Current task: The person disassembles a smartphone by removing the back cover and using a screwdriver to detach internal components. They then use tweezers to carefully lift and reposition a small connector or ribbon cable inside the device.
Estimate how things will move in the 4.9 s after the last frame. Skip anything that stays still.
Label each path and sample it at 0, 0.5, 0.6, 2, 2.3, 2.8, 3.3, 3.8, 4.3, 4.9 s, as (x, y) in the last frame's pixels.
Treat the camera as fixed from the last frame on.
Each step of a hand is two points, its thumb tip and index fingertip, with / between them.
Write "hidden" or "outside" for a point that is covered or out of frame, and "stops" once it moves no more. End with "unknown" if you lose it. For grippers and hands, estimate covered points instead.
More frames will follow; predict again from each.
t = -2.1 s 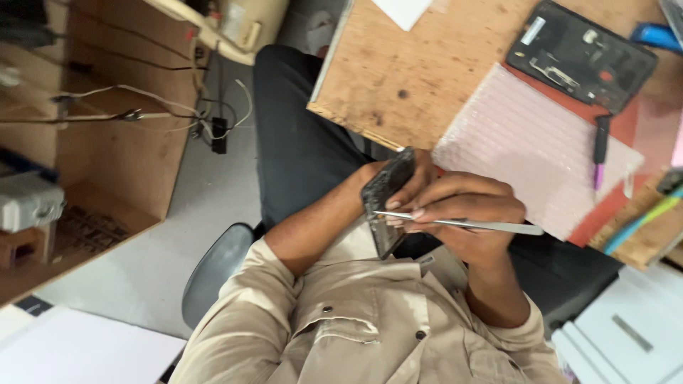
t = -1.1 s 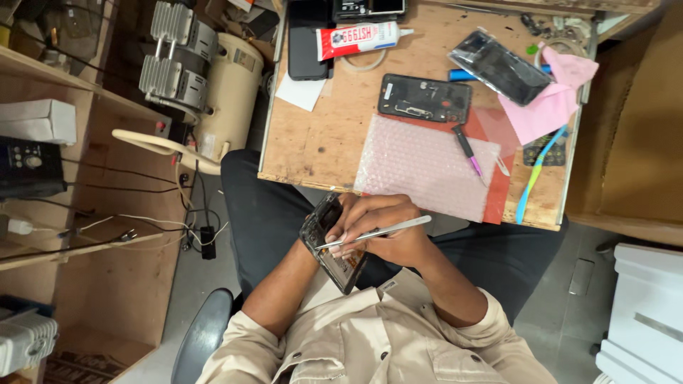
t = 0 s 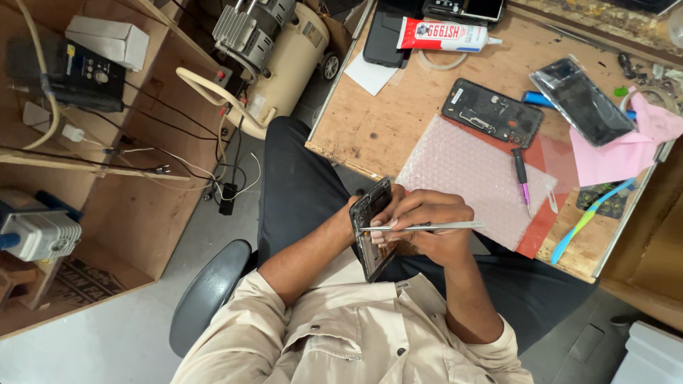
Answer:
black smartphone with exposed battery: (374, 229) (371, 227) (372, 227) (399, 183) (399, 180) (394, 176) (382, 166) (387, 169) (391, 164) (399, 178)
silver tweezers: (422, 226) (421, 224) (422, 223) (496, 168) (500, 166) (474, 158) (481, 153) stops
left hand: (365, 218)/(378, 223) (368, 209)/(379, 215) (369, 208)/(381, 215) (408, 162)/(410, 163) (406, 160)/(410, 162) (397, 154)/(401, 155) (377, 144)/(380, 147) (389, 156)/(385, 152) (392, 154)/(394, 151) (407, 167)/(409, 161)
right hand: (391, 232)/(397, 222) (388, 229)/(394, 219) (389, 229)/(396, 218) (465, 161)/(473, 156) (465, 155)/(475, 153) (484, 177)/(489, 162) (409, 217)/(411, 188) (399, 195)/(407, 180) (398, 185)/(406, 183) (624, 140)/(625, 128)

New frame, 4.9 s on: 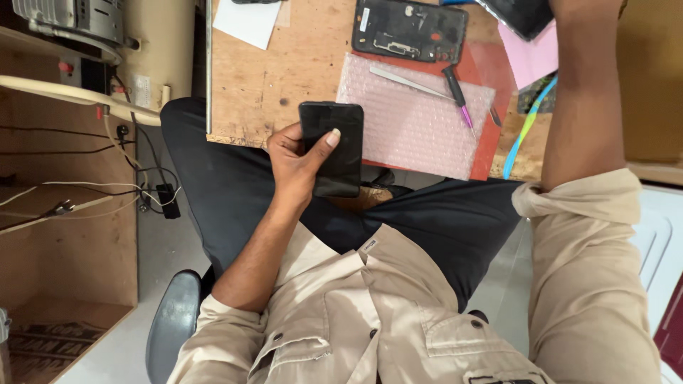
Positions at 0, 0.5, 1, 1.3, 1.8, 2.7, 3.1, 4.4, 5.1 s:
black smartphone with exposed battery: (331, 149) (348, 158) (346, 163) (333, 198) (311, 208) (317, 204) (315, 207) (416, 130) (397, 125)
green rubber band: hidden (437, 84) (408, 134) (389, 167) (500, 164) (539, 98) (529, 105) (501, 106) (501, 106)
left hand: (335, 133)/(335, 125) (354, 145)/(357, 132) (347, 146)/(353, 139) (327, 179)/(342, 176) (300, 198)/(319, 191) (307, 198)/(332, 180) (298, 202)/(320, 189) (327, 145)/(332, 123) (361, 166)/(374, 125)
right hand: (571, 20)/(571, 6) (450, 78)/(452, 71) (379, 147)/(375, 144) (435, 157)/(424, 166) outside (532, 123)/(533, 118) (528, 118)/(542, 110) (434, 141)/(439, 127) (437, 93)/(437, 75)

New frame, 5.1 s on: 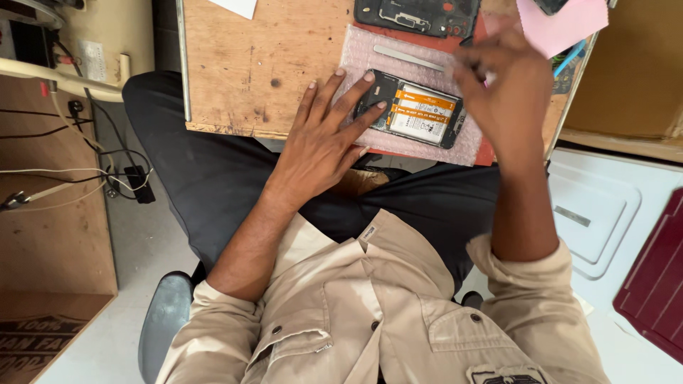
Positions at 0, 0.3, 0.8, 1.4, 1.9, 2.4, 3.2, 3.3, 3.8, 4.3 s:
small round fingerprint sensor with ribbon cable: hidden hidden hidden (372, 139) (374, 168) (384, 147) (401, 113) (390, 110) (381, 104) (382, 106)
left hand: (365, 152)/(383, 107) (365, 146)/(385, 111) (361, 136)/(372, 97) (367, 140)/(369, 135) (369, 178)/(370, 165) (364, 155)/(376, 122) (344, 148)/(373, 104) (342, 149)/(371, 108) (340, 152)/(373, 113) (348, 159)/(383, 119)
right hand: (454, 71)/(455, 51) (447, 1)/(455, 2) outside/(460, 2) (379, 146)/(378, 130) (379, 171)/(383, 163) (476, 165)/(480, 162) (413, 116)/(412, 111) (399, 112)/(397, 106) (387, 104)/(389, 98) (386, 104)/(388, 98)

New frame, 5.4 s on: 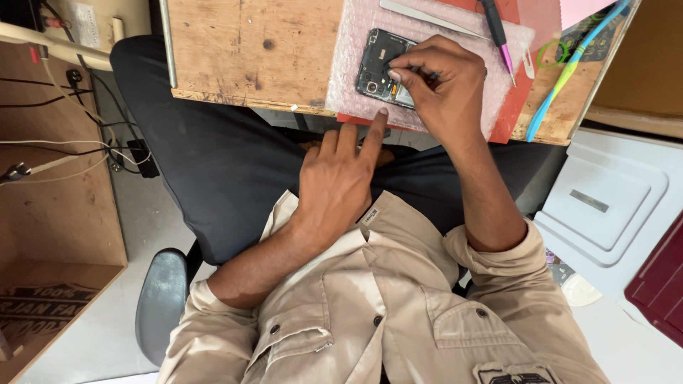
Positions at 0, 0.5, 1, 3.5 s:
left hand: (367, 158)/(382, 110) (375, 150)/(384, 95) (372, 139)/(380, 90) (367, 134)/(389, 74)
right hand: (390, 71)/(394, 62) (390, 73)/(393, 62) (391, 71)/(392, 62) outside

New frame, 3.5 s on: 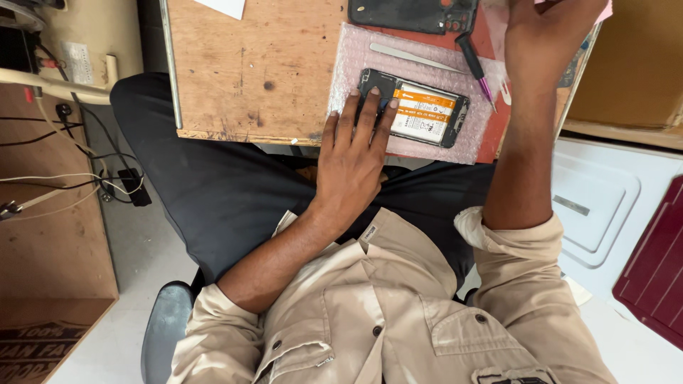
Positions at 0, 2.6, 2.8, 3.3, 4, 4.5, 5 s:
black and purple screwdriver: (478, 73) (422, 4) (423, 52) (427, 67) (412, 81) (418, 80) (446, 58)
left hand: (372, 153)/(392, 99) (353, 120)/(361, 88) (358, 120)/(359, 88) (369, 124)/(377, 84) (372, 130)/(381, 82) (369, 126)/(382, 81) (383, 111)/(390, 74)
right hand: outside (410, 12)/(418, 10) (405, 53)/(414, 56) (410, 74)/(417, 71) (412, 85)/(398, 71) (420, 89)/(399, 73) (461, 46)/(516, 6)

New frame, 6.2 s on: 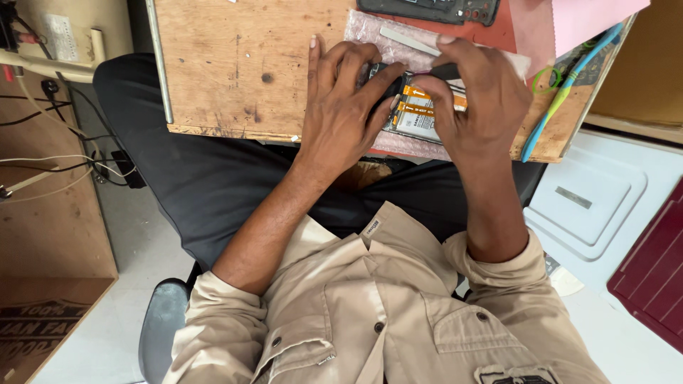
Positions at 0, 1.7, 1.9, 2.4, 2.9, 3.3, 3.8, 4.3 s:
right hand: (424, 76)/(444, 38) (432, 74)/(446, 19) (418, 66)/(444, 12) (427, 74)/(432, 24) (423, 77)/(445, 28) (418, 73)/(457, 25) (420, 69)/(504, 8) (406, 67)/(470, 11)

